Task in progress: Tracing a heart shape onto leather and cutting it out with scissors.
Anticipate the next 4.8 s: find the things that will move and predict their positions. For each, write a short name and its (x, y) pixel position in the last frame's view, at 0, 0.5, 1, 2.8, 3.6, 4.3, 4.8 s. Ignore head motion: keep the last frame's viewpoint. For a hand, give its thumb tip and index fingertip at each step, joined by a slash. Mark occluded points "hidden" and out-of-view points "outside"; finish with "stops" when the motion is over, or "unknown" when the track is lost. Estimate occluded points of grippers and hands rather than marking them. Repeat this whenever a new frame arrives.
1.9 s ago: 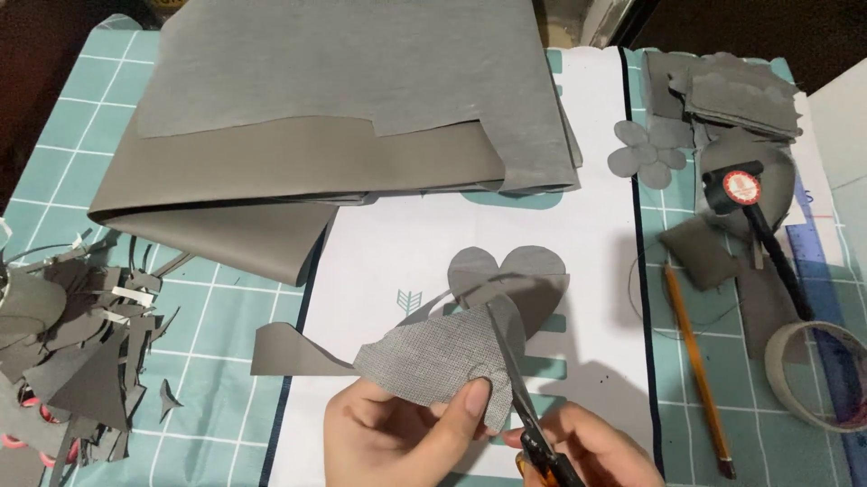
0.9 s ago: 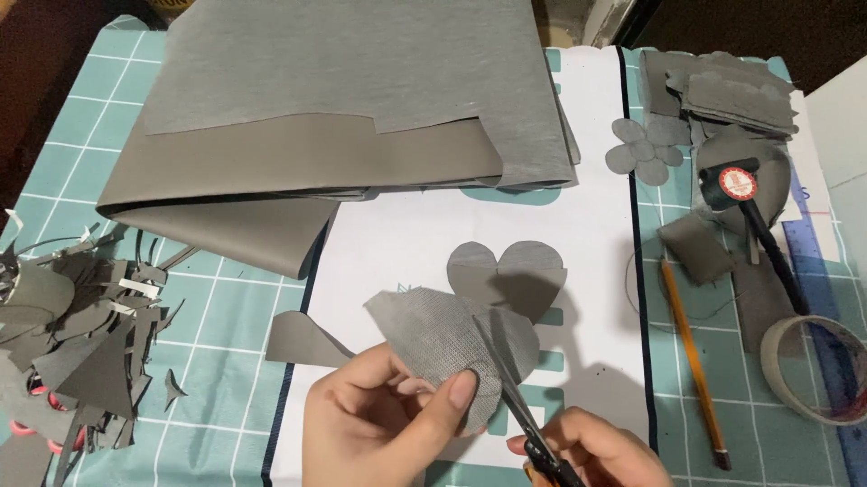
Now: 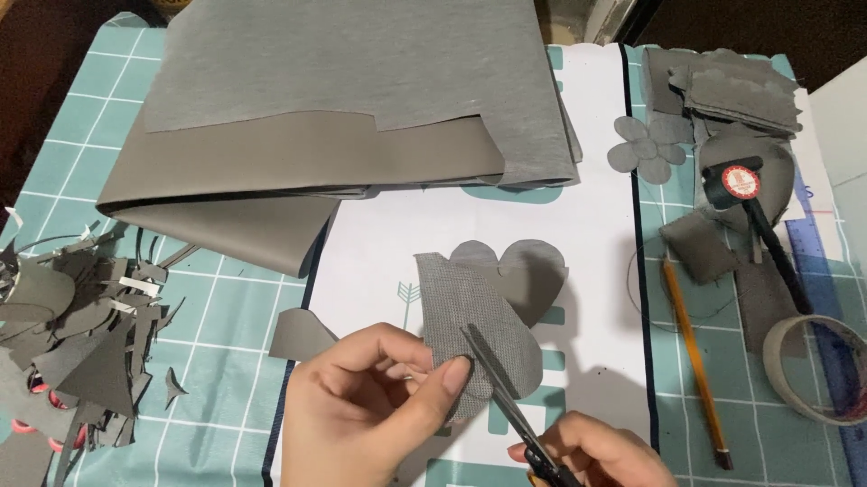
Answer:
orange-handled scissors: (519, 421) (515, 425) (511, 426) hidden (525, 406) (526, 404) hidden
irregular gray leather scrap with a long tail: (477, 329) (485, 330) (489, 330) (464, 331) (453, 338) (464, 331) (477, 336)
left hand: (461, 374)/(434, 383) (453, 365)/(439, 370) (450, 366)/(438, 368) (482, 375)/(450, 394) (492, 381)/(484, 364) (473, 369)/(423, 403) (477, 381)/(452, 395)

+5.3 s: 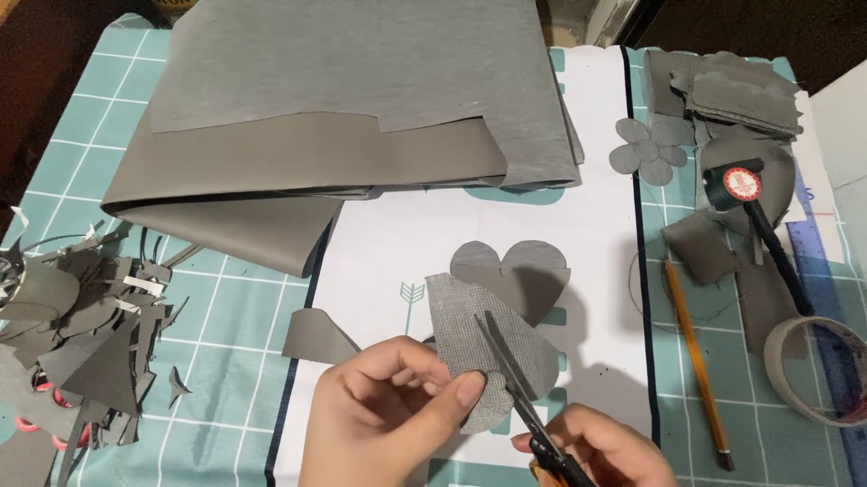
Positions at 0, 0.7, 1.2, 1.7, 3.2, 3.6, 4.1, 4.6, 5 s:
irregular gray leather scrap with a long tail: (488, 344) (504, 339) (513, 351) (509, 332) (522, 382) (520, 384) (518, 384) stops
left hand: (476, 386)/(452, 397) (469, 380)/(458, 371) (467, 377)/(452, 367) (481, 381)/(470, 375) (489, 388)/(468, 408) (483, 387)/(467, 402) stops

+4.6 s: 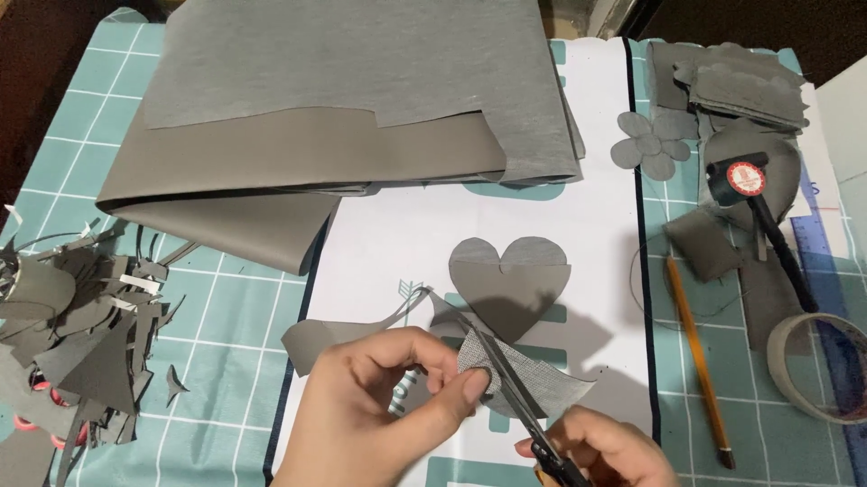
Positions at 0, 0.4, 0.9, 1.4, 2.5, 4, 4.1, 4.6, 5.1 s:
irregular gray leather scrap with a long tail: (519, 375) (515, 374) (513, 373) (512, 369) (471, 333) (479, 311) stops
left hand: (483, 382)/(466, 393) (482, 380)/(464, 392) (480, 379)/(463, 391) (481, 377)/(465, 387) (470, 377)/(467, 366) (491, 368)/(484, 387) (490, 368)/(484, 385) (488, 368)/(480, 385) (485, 370)/(477, 388)
right hand: (542, 469)/(519, 443) (538, 475)/(521, 444) (530, 473)/(517, 446) (531, 480)/(524, 451) (552, 472)/(549, 464) (538, 459)/(540, 449) stops

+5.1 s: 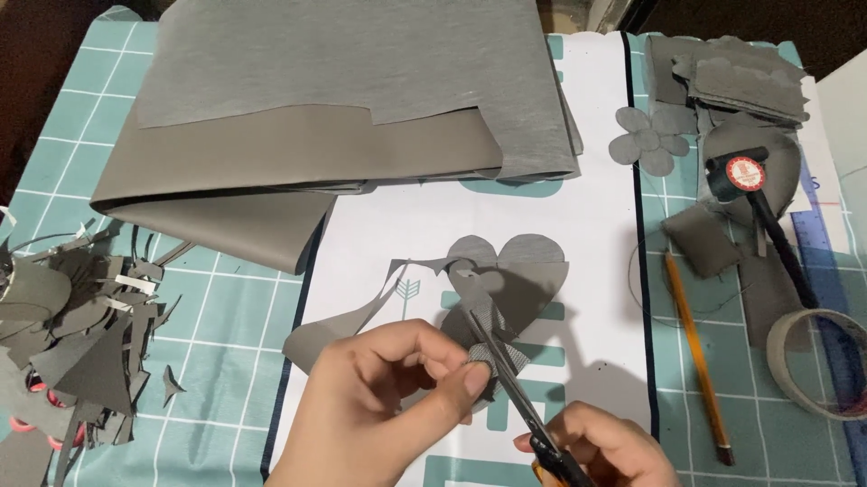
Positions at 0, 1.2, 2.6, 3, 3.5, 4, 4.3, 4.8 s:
orange-handled scissors: (528, 413) (550, 387) (616, 329) stops
irregular gray leather scrap with a long tail: (477, 311) (410, 300) stops
small round gray leather cutout: (480, 357) (462, 356) (583, 415) (566, 390) (562, 373) (553, 374) (547, 374) (542, 319)
left hand: (484, 370)/(476, 388) (462, 374)/(455, 379) (565, 414)/(516, 450) (542, 412)/(537, 371) (581, 399)/(555, 378) (555, 394)/(547, 366) (550, 392)/(542, 371) (513, 342)/(506, 321)
right hand: (552, 474)/(546, 451) (551, 438)/(542, 418) (625, 393)/(597, 382) (584, 390)/(582, 405) (572, 390)/(566, 376) (562, 389)/(554, 383) (567, 381)/(554, 356) (565, 337)/(564, 334)

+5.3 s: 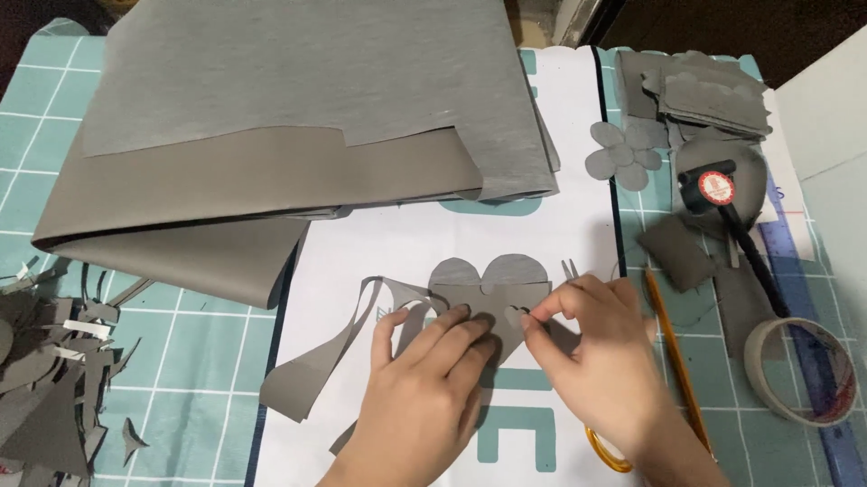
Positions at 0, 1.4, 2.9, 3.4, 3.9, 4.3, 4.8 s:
small round gray leather cutout: (516, 317) (518, 315) (515, 303) (516, 300) (513, 296) (513, 300) (517, 305)
left hand: (479, 372)/(489, 344) (489, 356)/(504, 317) (477, 363)/(490, 332) (487, 370)/(504, 313) (485, 363)/(503, 312) (484, 364)/(501, 312) (468, 360)/(498, 312)
right hand: (529, 323)/(539, 326) (518, 322)/(534, 315) (513, 313)/(527, 293) (536, 312)/(517, 292) (525, 311)/(524, 288) (522, 313)/(517, 299) (524, 313)/(520, 308)

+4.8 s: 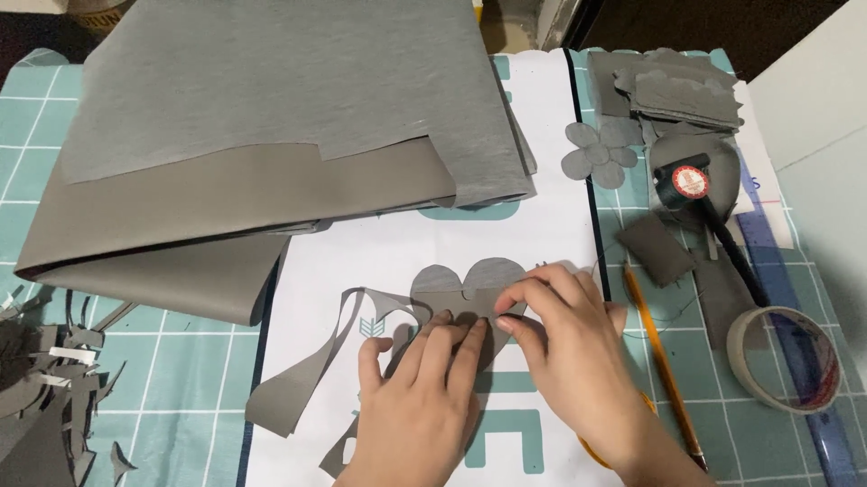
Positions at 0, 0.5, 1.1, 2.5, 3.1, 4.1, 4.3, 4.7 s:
irregular gray leather scrap with a long tail: (331, 344) (331, 344) (331, 344) (331, 344) (376, 414) (367, 395) stops
left hand: (449, 371)/(476, 321) (448, 372)/(477, 320) (449, 371)/(474, 307) (469, 386)/(486, 328) (336, 381)/(373, 355) (385, 426)/(370, 380) (398, 432)/(369, 375) (375, 418)/(361, 407)
right hand: (505, 320)/(501, 315) (505, 319)/(494, 305) (513, 309)/(515, 318) (554, 301)/(547, 275) (689, 239)/(679, 219) unknown

